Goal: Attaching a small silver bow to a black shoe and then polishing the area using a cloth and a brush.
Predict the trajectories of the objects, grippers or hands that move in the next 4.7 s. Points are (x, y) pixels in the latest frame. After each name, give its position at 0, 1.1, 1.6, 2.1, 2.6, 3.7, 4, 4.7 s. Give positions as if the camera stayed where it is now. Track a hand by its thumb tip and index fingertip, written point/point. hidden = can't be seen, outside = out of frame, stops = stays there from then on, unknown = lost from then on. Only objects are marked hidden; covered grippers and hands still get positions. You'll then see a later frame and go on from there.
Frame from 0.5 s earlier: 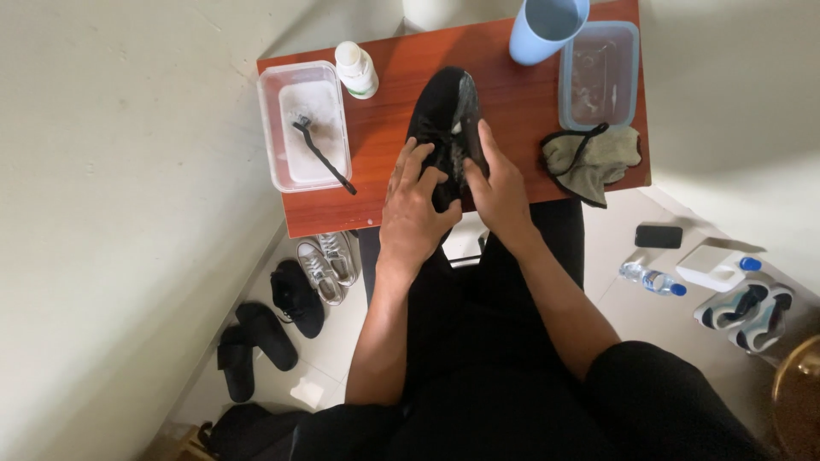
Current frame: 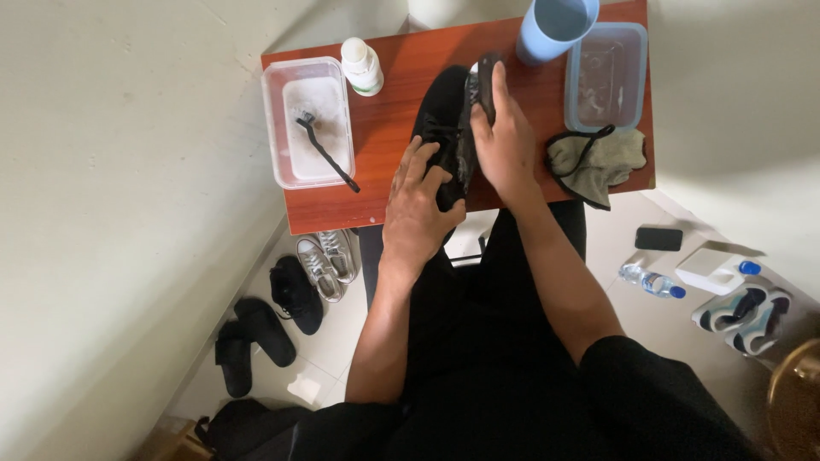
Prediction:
dark shoe brush with white bristles: (484, 87) (474, 108) (475, 89) (473, 174) (496, 94) (470, 152) (474, 108) (477, 153)
right hand: (478, 107)/(499, 64) (468, 123)/(487, 77) (470, 104)/(489, 62) (464, 185)/(481, 139) (490, 102)/(517, 66) (462, 171)/(483, 125) (469, 123)/(487, 81) (470, 168)/(490, 125)

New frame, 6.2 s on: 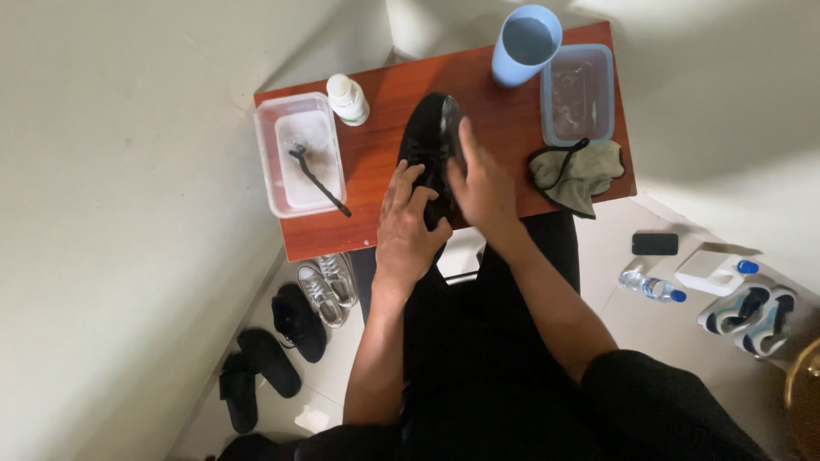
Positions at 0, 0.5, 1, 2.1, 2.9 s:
dark shoe brush with white bristles: (455, 140) (458, 157) (454, 135) (453, 167) (461, 122)
right hand: (451, 162)/(464, 117) (458, 174)/(469, 135) (452, 156)/(462, 113) (450, 184)/(461, 142) (457, 139)/(474, 100)

